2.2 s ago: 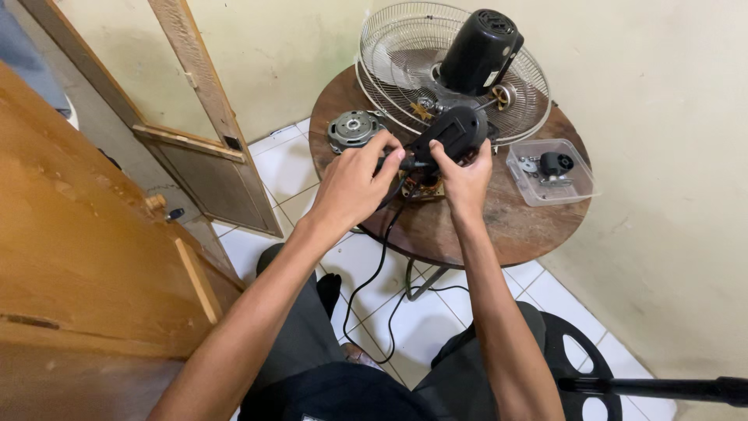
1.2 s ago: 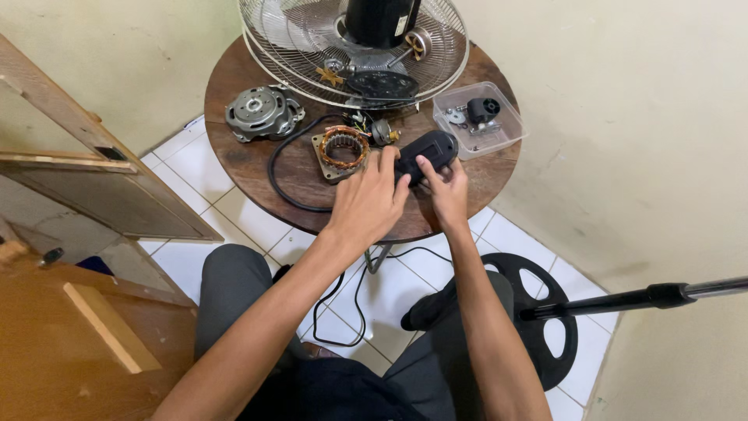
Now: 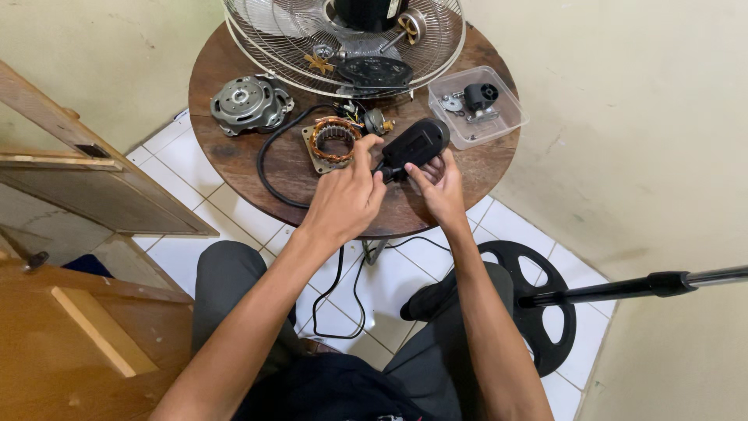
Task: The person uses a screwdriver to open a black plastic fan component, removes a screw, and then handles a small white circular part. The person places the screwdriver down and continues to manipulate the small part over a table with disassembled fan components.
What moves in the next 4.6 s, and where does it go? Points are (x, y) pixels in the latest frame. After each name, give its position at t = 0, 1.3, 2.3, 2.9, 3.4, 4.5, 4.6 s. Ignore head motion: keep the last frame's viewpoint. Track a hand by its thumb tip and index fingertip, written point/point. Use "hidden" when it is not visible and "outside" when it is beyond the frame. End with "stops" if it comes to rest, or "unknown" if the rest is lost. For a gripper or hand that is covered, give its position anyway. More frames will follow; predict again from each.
black plastic fan switch housing: (415, 145) (415, 145) (415, 144) (416, 144) (422, 142) (433, 141) (435, 143)
left hand: (383, 171)/(375, 136) (381, 167)/(369, 169) (376, 174)/(360, 179) (372, 173)/(366, 162) (381, 151)/(368, 129) (423, 121)/(413, 116) (430, 121)/(418, 111)
right hand: (408, 167)/(422, 147) (407, 168)/(423, 147) (407, 170)/(417, 151) (407, 167)/(418, 146) (415, 157)/(426, 143) (433, 152)/(445, 140) (433, 152)/(447, 140)

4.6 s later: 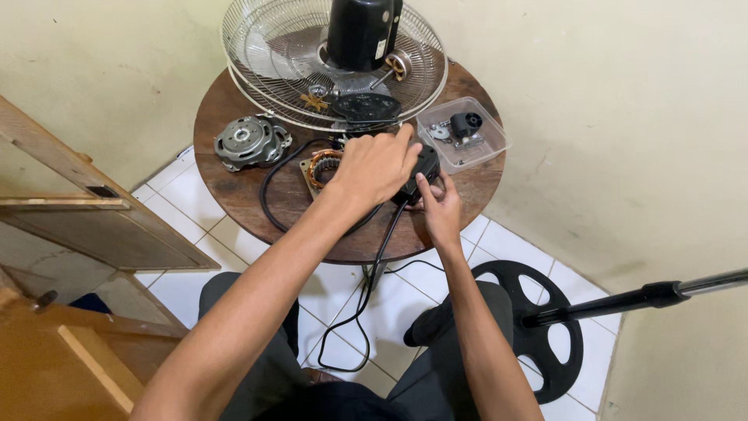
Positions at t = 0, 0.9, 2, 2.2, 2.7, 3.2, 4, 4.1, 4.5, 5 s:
black plastic fan switch housing: (421, 168) (419, 172) (414, 172) (413, 173) (408, 175) (408, 186) (438, 187) (438, 186) (429, 194) (428, 180)
black-handled screwdriver: hidden hidden (372, 170) (378, 175) (376, 176) (379, 171) (381, 186) (382, 184) (384, 184) (391, 183)
left hand: (412, 149)/(401, 141) (413, 162)/(394, 150) (396, 184)/(380, 166) (397, 183)/(386, 171) (392, 184)/(392, 172) (400, 188)/(400, 168) (412, 214)/(397, 182) (414, 209)/(399, 177) (413, 191)/(401, 186) (391, 198)/(396, 175)
right hand: (419, 176)/(432, 165) (418, 182)/(434, 166) (424, 182)/(421, 167) (425, 184)/(421, 166) (420, 186)/(417, 176) (416, 204)/(420, 184) (479, 188)/(454, 170) (480, 189)/(458, 171) (459, 188)/(443, 177) (430, 186)/(433, 174)

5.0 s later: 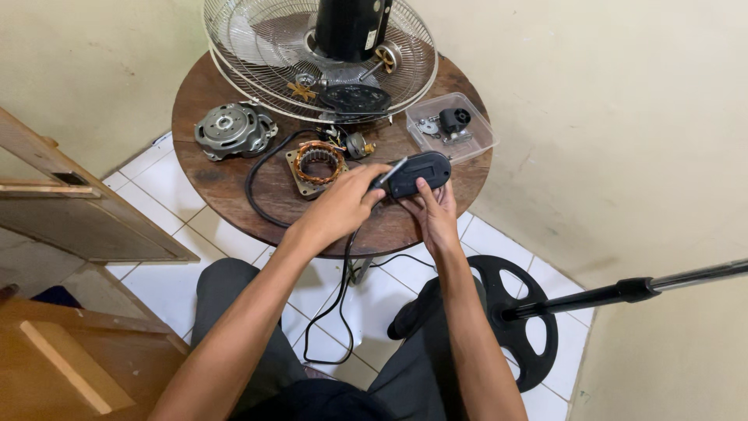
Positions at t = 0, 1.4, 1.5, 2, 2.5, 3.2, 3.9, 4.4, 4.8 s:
black plastic fan switch housing: (420, 174) (406, 176) (406, 176) (406, 175) (401, 169) (398, 157) (397, 181) (393, 188) (392, 188)
black-handled screwdriver: (385, 177) (381, 199) (379, 199) (370, 199) (383, 152) (381, 171) (379, 190) (348, 171) (350, 180)
small metal screw: hidden hidden hidden hidden hidden hidden (425, 145) (380, 183) (380, 186)
left hand: (385, 192)/(390, 169) (379, 215)/(381, 197) (379, 217)/(377, 208) (366, 195)/(367, 201) (404, 193)/(384, 154) (405, 178)/(379, 149) (396, 219)/(378, 167) (356, 186)/(348, 158) (354, 193)/(352, 173)
right hand: (422, 180)/(425, 168) (402, 187)/(418, 171) (402, 188)/(417, 172) (409, 182)/(415, 173) (410, 167)/(409, 168) (436, 169)/(439, 163) (432, 152)/(429, 142) (385, 190)/(381, 181) (383, 189)/(378, 175)

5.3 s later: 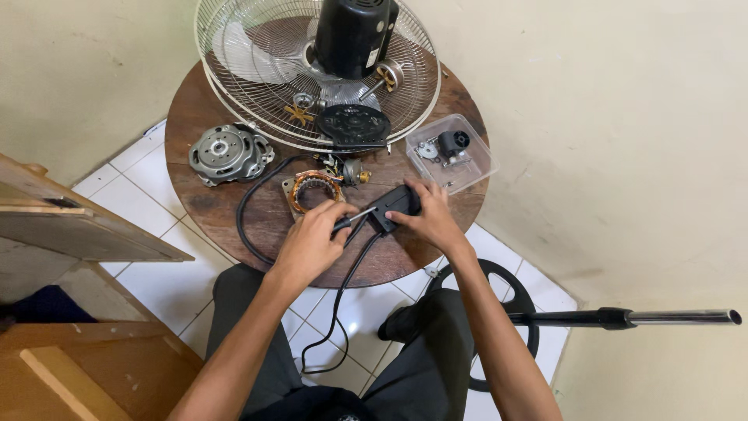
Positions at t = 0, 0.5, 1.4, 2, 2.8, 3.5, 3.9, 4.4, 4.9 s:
black-handled screwdriver: (349, 220) (349, 226) hidden hidden hidden (362, 233) (354, 234) (358, 233) (367, 241)
left hand: (349, 230)/(354, 211) (338, 239)/(344, 223) (366, 249)/(368, 240) (347, 247)/(357, 236) (348, 244)/(361, 230) (361, 236)/(357, 228) (347, 239)/(336, 235) (346, 233)/(334, 227) (368, 233)/(365, 209)
right hand: (389, 218)/(407, 179) (385, 227)/(401, 181) (379, 233)/(398, 190) (394, 207)/(395, 189) (377, 226)/(393, 191) (381, 216)/(397, 192) (386, 213)/(405, 194) (399, 206)/(404, 192) (407, 199)/(405, 192)

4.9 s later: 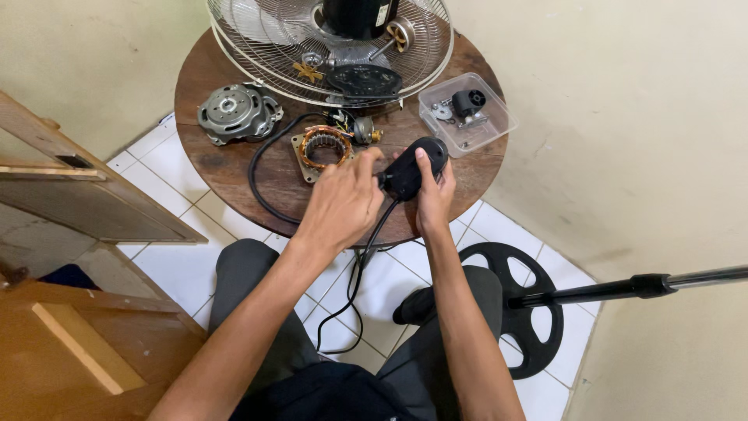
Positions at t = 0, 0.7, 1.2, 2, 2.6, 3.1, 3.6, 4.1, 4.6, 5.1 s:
black-handled screwdriver: (381, 182) (379, 179) (377, 177) (380, 183) (373, 188) (363, 185) (375, 207) (393, 201) (381, 207) (388, 192)
left hand: (381, 173)/(378, 149) (380, 165)/(374, 149) (384, 168)/(362, 126) (379, 191)/(369, 177) (374, 194)/(369, 185) (355, 181)/(372, 180) (378, 210)/(382, 200) (385, 222)/(392, 202) (385, 202)/(383, 192) (369, 204)/(378, 186)
right hand: (422, 152)/(419, 147) (423, 152)/(421, 147) (424, 153)/(424, 147) (427, 156)/(432, 143) (416, 159)/(424, 146) (444, 150)/(438, 143) (446, 150)/(435, 143) (428, 157)/(432, 144) (415, 159)/(422, 148) (398, 164)/(416, 149)

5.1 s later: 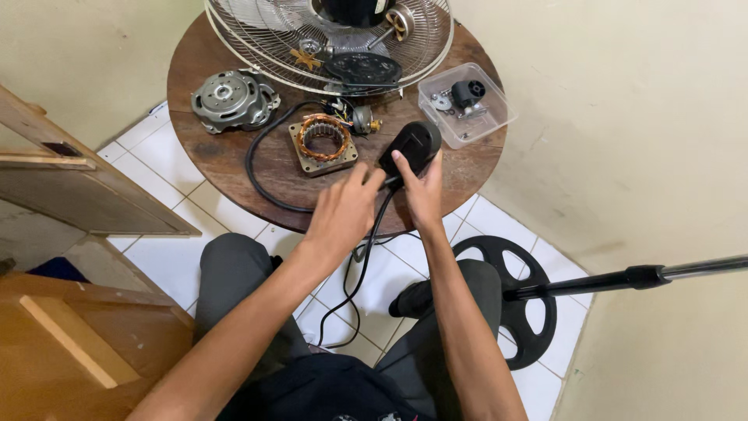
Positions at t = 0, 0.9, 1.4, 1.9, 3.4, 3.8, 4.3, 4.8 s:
left hand: (367, 196)/(376, 177) (371, 200)/(373, 180) (381, 185)/(368, 170) (374, 162)/(358, 147) (408, 142)/(397, 118) (399, 160)/(395, 115) (403, 151)/(395, 121) (405, 146)/(389, 111)
right hand: (397, 154)/(414, 140) (405, 149)/(414, 135) (412, 148)/(416, 135) (418, 147)/(419, 135) (428, 145)/(424, 139) stops

